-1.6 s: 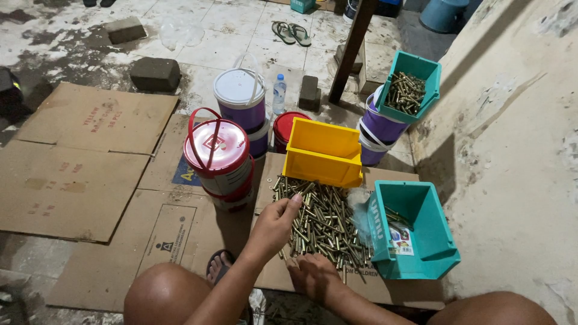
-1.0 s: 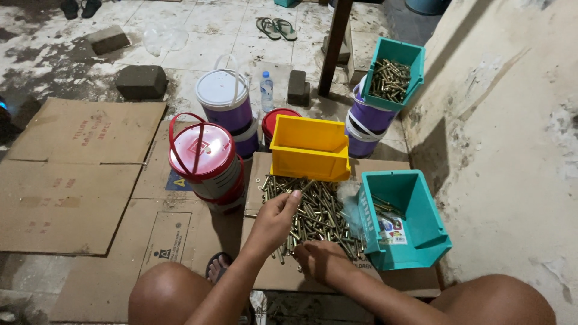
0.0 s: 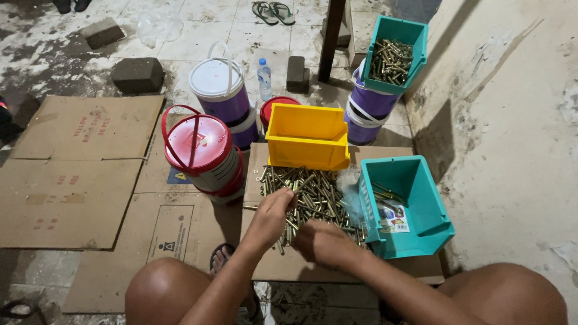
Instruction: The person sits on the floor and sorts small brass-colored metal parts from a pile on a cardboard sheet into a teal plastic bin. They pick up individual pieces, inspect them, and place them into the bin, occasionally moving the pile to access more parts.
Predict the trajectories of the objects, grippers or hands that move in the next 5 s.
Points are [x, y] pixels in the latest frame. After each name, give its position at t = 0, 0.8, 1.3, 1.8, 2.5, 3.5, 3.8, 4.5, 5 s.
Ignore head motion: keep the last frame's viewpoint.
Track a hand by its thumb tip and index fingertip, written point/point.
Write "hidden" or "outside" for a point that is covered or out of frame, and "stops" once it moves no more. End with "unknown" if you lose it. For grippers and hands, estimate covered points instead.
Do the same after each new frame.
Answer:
brass-colored sleeve anchor bolt: [301, 187] [340, 211] [337, 215] [338, 220] [337, 219] [334, 213] [331, 209] stops
left hand: [289, 191]/[289, 208] [331, 218]/[323, 230] [328, 222]/[327, 235] [327, 224]/[329, 244] [328, 224]/[327, 239] [321, 216]/[310, 230] [316, 208]/[308, 228] [312, 205]/[305, 223] [313, 205]/[306, 224]
right hand: [297, 251]/[299, 253] [362, 208]/[355, 202] [361, 216]/[355, 210] [360, 217]/[353, 210] [356, 215]/[354, 213] [360, 202]/[369, 222] [357, 210]/[358, 211] [361, 208]/[357, 200] [363, 210]/[356, 199]

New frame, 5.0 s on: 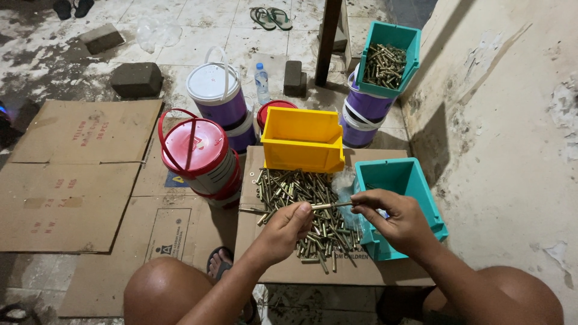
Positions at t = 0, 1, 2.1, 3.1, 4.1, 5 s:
brass-colored sleeve anchor bolt: [326, 206] [332, 214] [262, 170] [234, 168] [244, 170] [334, 211]
left hand: [309, 207]/[302, 225] [317, 217]/[307, 237] [251, 189]/[266, 185] [222, 185]/[239, 185] [227, 184]/[242, 196] [315, 212]/[313, 231]
right hand: [359, 211]/[352, 200] [361, 201]/[359, 223] [340, 173]/[343, 166] [257, 193]/[259, 192] [271, 207]/[274, 200] [367, 213]/[363, 204]

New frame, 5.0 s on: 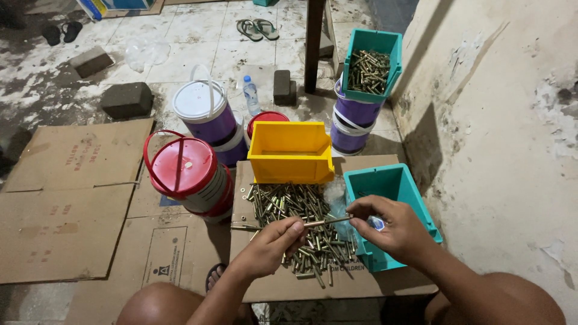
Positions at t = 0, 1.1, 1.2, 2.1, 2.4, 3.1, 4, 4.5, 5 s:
brass-colored sleeve anchor bolt: [321, 222] [322, 231] [319, 230] [319, 233] [317, 230] [318, 232] [316, 235] [317, 239] [321, 242]
small metal nut: [351, 217] [351, 226] [351, 225] [349, 230] [347, 229] [348, 232] [346, 233] [343, 232] [347, 237]
left hand: [302, 225]/[301, 244] [302, 236]/[300, 237] [301, 235]/[300, 240] [303, 239]/[303, 234] [300, 236]/[304, 231] [302, 237]/[304, 234] [300, 239]/[294, 240] [307, 249]/[293, 252] [303, 239]/[300, 263]
right hand: [353, 222]/[349, 213] [347, 212]/[361, 241] [348, 208]/[350, 244] [348, 222]/[356, 247] [347, 221]/[337, 216] [344, 222]/[344, 244] [344, 221]/[350, 255] [345, 234]/[345, 231] [346, 229]/[359, 250]

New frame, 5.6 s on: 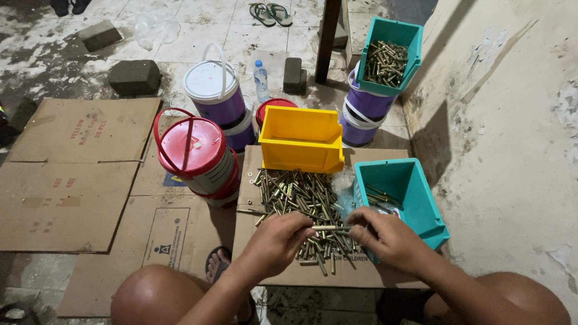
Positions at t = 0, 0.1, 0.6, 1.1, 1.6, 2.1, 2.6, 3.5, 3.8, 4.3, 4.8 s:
brass-colored sleeve anchor bolt: [327, 227] [326, 225] [332, 234] [328, 233] [323, 228] [335, 238] [327, 235] [332, 242] [330, 239] [331, 245] [327, 236]
small metal nut: [350, 228] [353, 223] [358, 235] [355, 230] [352, 227] [359, 236] [348, 234] [354, 240] [354, 239] [353, 241] [348, 235]
left hand: [314, 231]/[312, 231] [311, 227]/[309, 235] [315, 237]/[308, 232] [315, 240]/[307, 235] [309, 230]/[310, 233] [309, 234]/[312, 235] [312, 236]/[310, 249] [320, 252]/[314, 248] [314, 240]/[317, 247] [319, 253]/[314, 249] [312, 237]/[312, 250]
right hand: [350, 230]/[348, 228] [346, 247]/[348, 216] [353, 218]/[364, 258] [355, 236]/[352, 229] [350, 251]/[347, 215] [356, 222]/[364, 253] [350, 242]/[350, 232] [358, 237]/[358, 238] [353, 246]/[351, 220] [357, 237]/[355, 238] [351, 251]/[351, 235]

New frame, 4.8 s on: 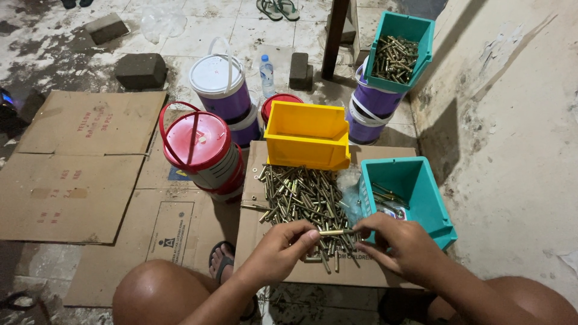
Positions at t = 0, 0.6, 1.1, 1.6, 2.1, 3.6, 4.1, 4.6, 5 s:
brass-colored sleeve anchor bolt: [333, 233] [333, 231] [340, 245] [334, 234] [334, 235] [335, 237] [337, 238] [341, 248] [337, 241]
small metal nut: [354, 232] [356, 231] [359, 243] [353, 233] [355, 234] [354, 237] [356, 237] [357, 248] [352, 239]
left hand: [319, 234]/[318, 246] [319, 233]/[322, 238] [329, 248]/[322, 245] [321, 236]/[323, 242] [320, 236]/[318, 246] [321, 236]/[321, 252] [327, 254]/[326, 244] [329, 250]/[321, 246] [324, 244]/[320, 260]
right hand: [357, 248]/[357, 232] [354, 247]/[350, 220] [360, 234]/[374, 258] [356, 241]/[355, 231] [350, 245]/[347, 222] [358, 246]/[359, 236] [358, 233]/[360, 246] [356, 236]/[365, 264] [351, 247]/[352, 237]

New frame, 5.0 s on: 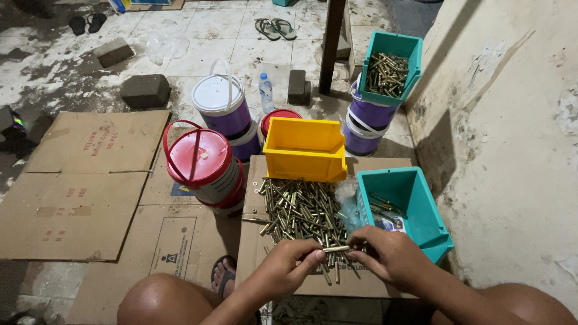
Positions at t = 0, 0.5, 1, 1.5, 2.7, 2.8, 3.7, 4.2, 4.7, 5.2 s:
left hand: [324, 252]/[320, 268] [324, 254]/[322, 257] [327, 260]/[320, 259] [321, 250]/[323, 267] [325, 251]/[327, 268] [331, 261]/[327, 269] [329, 260]/[321, 260] [324, 250]/[321, 267] [330, 262]/[323, 257] [326, 253]/[325, 268]
right hand: [351, 255]/[351, 245] [351, 254]/[346, 239] [355, 244]/[369, 258] [352, 254]/[352, 244] [353, 254]/[355, 245] [356, 252]/[361, 247] [354, 250]/[358, 247] [352, 257]/[352, 242] [353, 246]/[365, 272] [354, 252]/[355, 242]

